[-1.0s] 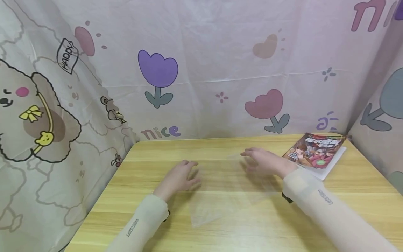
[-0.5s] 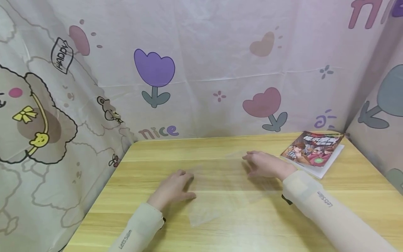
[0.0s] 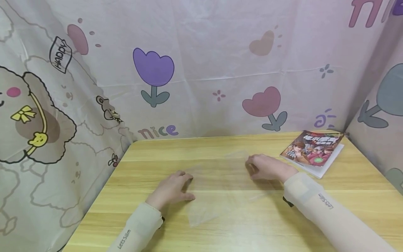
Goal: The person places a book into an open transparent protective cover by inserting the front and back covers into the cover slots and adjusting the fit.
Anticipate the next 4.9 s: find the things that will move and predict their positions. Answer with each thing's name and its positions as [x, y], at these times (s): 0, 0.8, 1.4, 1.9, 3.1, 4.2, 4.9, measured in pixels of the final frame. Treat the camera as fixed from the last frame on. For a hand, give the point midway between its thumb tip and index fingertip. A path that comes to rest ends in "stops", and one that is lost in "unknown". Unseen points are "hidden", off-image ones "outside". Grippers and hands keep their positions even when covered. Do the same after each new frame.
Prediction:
transparent plastic book cover: [227, 186] [227, 186] [228, 188] [231, 189] stops
left hand: [189, 189] [189, 188] [190, 187] [192, 187] [197, 187] [197, 187] [201, 180]
right hand: [246, 176] [248, 176] [254, 182] [259, 188] [263, 188] [263, 187] [263, 180]

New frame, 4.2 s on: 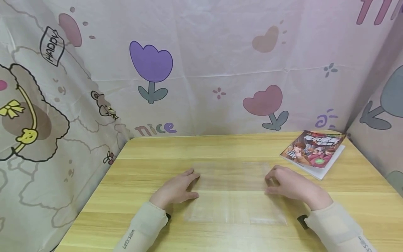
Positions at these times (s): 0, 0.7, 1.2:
left hand: [195, 187] [200, 180] [222, 167]
right hand: [263, 188] [263, 182] [282, 156]

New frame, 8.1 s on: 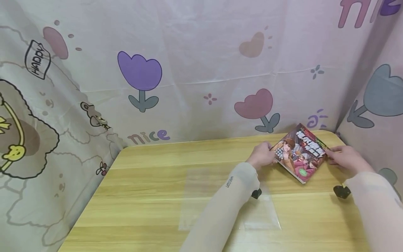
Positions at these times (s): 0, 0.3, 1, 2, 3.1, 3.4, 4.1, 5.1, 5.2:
illustrated paperback book: [300, 153] [302, 152] [300, 151] [291, 147] [266, 166] [258, 174] [250, 191] [250, 196] [250, 196]
left hand: [271, 154] [273, 152] [270, 152] [255, 164] [237, 194] [230, 206] [225, 223] [225, 229] [225, 229]

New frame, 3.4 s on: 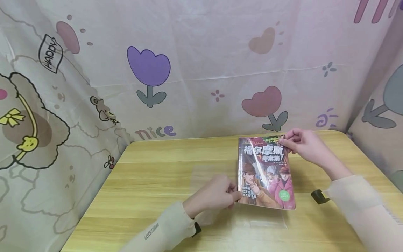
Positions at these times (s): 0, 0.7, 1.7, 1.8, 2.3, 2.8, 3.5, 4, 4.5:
illustrated paperback book: [265, 172] [256, 188] [256, 194] [256, 194] [256, 195] [256, 195] [259, 192] stops
left hand: [236, 202] [230, 219] [230, 225] [230, 225] [230, 225] [230, 225] [236, 224] stops
right hand: [279, 144] [265, 160] [263, 167] [263, 167] [263, 170] [263, 170] [265, 167] [265, 165] [264, 163]

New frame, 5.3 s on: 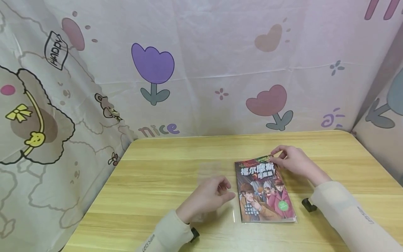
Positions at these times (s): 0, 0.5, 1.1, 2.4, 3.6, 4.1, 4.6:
left hand: [230, 196] [223, 185] [216, 182] [213, 188] unknown
right hand: [268, 158] [269, 155] [270, 158] [251, 157] [231, 168] [228, 174] [227, 177]

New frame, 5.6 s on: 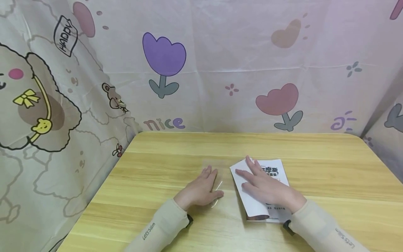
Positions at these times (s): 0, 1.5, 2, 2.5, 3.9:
transparent plastic book cover: [234, 190] [225, 191] [224, 191] [224, 191] hidden
right hand: [236, 177] [225, 177] [224, 176] [225, 176] [228, 183]

